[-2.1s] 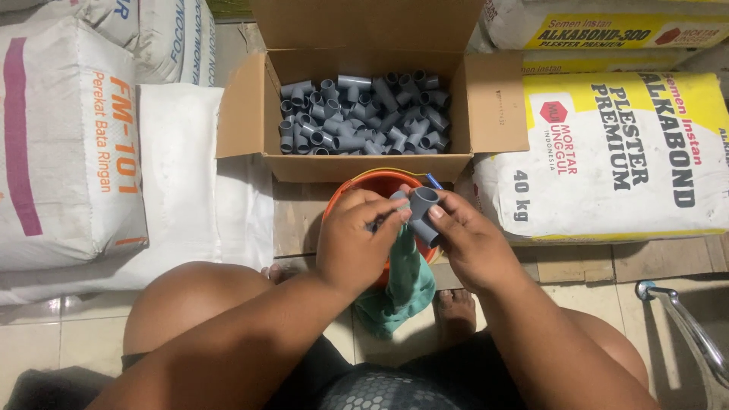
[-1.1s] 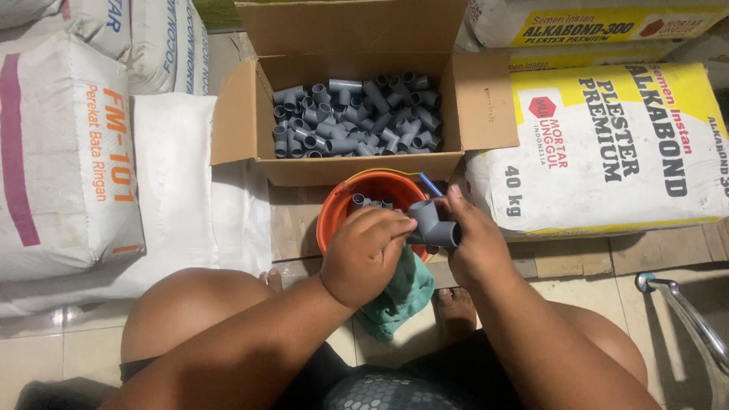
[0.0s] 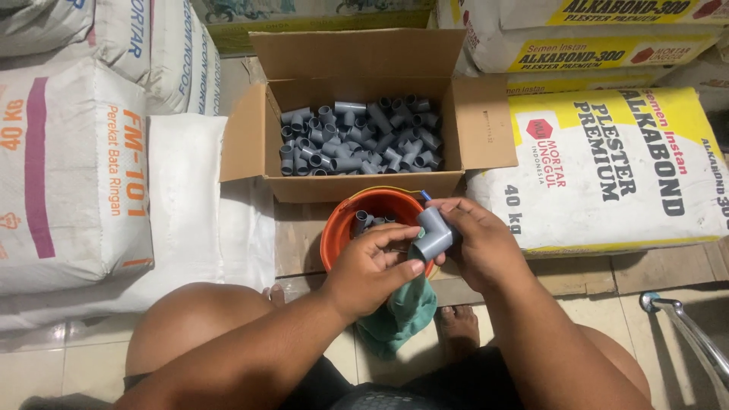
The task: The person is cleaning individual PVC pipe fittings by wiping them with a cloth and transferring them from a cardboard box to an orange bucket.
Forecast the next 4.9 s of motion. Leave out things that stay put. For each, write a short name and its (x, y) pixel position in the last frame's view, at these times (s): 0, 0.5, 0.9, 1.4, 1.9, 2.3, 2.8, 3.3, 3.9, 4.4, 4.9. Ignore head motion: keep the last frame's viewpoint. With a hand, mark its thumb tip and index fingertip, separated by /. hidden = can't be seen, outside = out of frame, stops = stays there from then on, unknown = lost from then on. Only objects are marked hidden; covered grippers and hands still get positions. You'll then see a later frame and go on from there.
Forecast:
grey PVC tee fitting: (435, 236) (433, 233) (433, 236) (421, 236) (407, 235) (412, 228) (412, 221) (409, 226) (412, 227) (416, 227) (411, 224)
left hand: (424, 271)/(418, 234) (405, 264)/(410, 230) (404, 263)/(409, 235) (398, 263)/(401, 234) (406, 255)/(397, 228) (406, 251)/(397, 225) (395, 247)/(388, 222) (392, 251)/(390, 223) (392, 251)/(393, 226) (394, 245)/(392, 225) (387, 255)/(388, 236)
right hand: (446, 209)/(430, 205) (445, 202)/(429, 205) (448, 196)/(429, 205) (437, 206)/(429, 202) (414, 222)/(405, 195) (397, 242)/(419, 197) (411, 241)/(431, 203) (415, 243)/(431, 211) (426, 235)/(426, 209) (428, 238)/(427, 212) (417, 246)/(427, 224)

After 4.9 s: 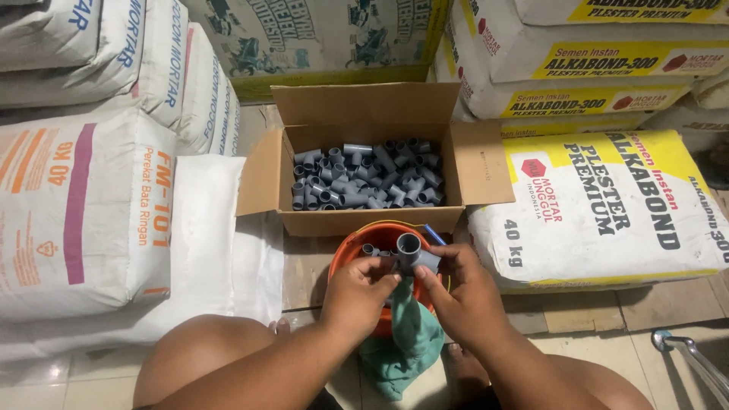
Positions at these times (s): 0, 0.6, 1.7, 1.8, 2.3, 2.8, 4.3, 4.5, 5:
grey PVC tee fitting: (415, 254) (424, 256) (407, 261) (407, 266) (420, 269) (418, 263) (427, 264) stops
left hand: (393, 283)/(394, 265) (396, 283)/(392, 267) (392, 278)/(390, 270) (388, 276)/(390, 266) (403, 290)/(408, 276) (395, 279)/(396, 266) (410, 281)/(416, 262) (411, 287)/(417, 259) (416, 277)/(411, 266)
right hand: (421, 275)/(430, 254) (431, 272)/(439, 261) (411, 283)/(420, 255) (409, 286)/(417, 255) (425, 282)/(426, 255) (419, 293)/(424, 249) (417, 279)/(438, 253) (417, 278)/(437, 251) (439, 262)/(442, 257)

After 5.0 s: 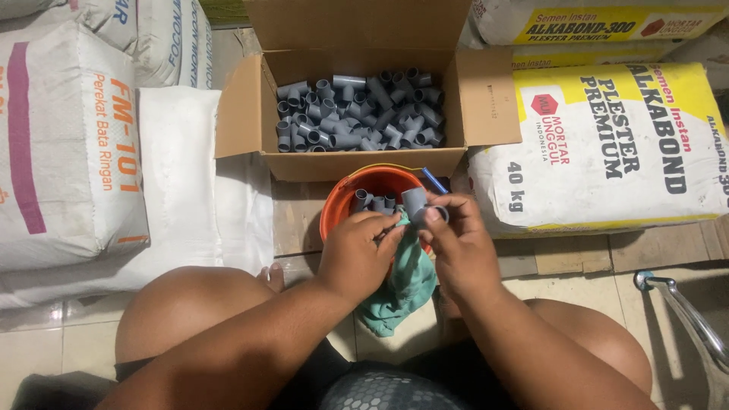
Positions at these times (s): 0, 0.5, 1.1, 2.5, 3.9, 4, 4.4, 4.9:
grey PVC tee fitting: (420, 210) (415, 216) (410, 214) (412, 211) (401, 229) (403, 230) (407, 230) (409, 230)
green cloth: (402, 284) (401, 289) (398, 291) (398, 293) (394, 300) stops
left hand: (405, 227)/(399, 214) (391, 231)/(393, 217) (392, 235)/(392, 220) (380, 234)/(382, 218) (378, 237)/(378, 220) (379, 235)/(377, 219) (383, 246)/(388, 226) (384, 243)/(384, 223)
right hand: (431, 210)/(434, 204) (412, 224)/(423, 220) (410, 224)/(422, 219) (400, 225)/(424, 200) (393, 241)/(395, 214) (394, 245)/(397, 215) (401, 237)/(405, 222) (399, 247)/(403, 229)

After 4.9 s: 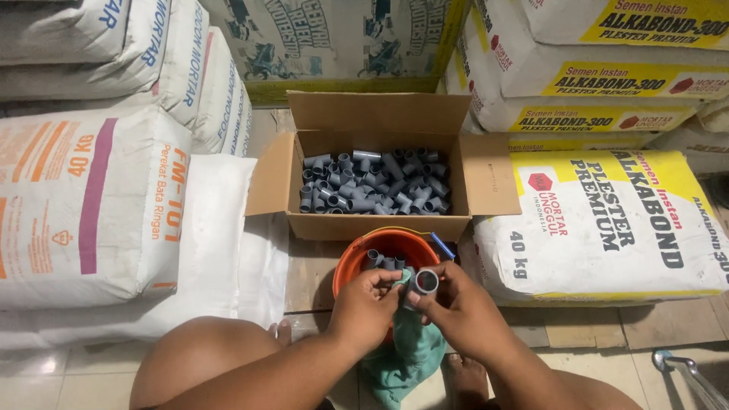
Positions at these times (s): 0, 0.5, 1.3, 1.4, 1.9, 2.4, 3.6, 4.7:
grey PVC tee fitting: (424, 285) (423, 283) (422, 283) (422, 286) (420, 279) (426, 278) (418, 274) (408, 269)
left hand: (400, 295)/(400, 277) (402, 301)/(407, 284) (404, 299)/(408, 285) (403, 300)/(408, 284) (398, 298)/(404, 279) (402, 298)/(406, 283) (410, 310)/(404, 265) (416, 296)/(398, 267)
right hand: (415, 299)/(418, 283) (423, 282)/(419, 286) (421, 285)/(429, 298) (420, 287)/(429, 304) (416, 289)/(412, 272) (422, 287)/(424, 258) (425, 268)/(414, 257) (432, 285)/(420, 270)

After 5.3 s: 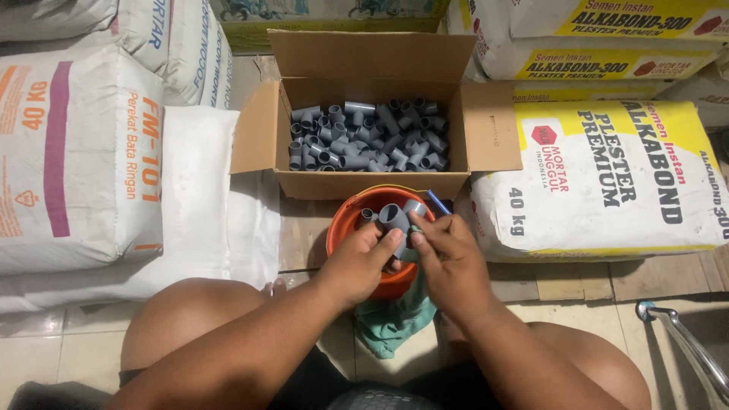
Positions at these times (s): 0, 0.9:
right hand: (416, 236)/(412, 212) (403, 250)/(401, 238)

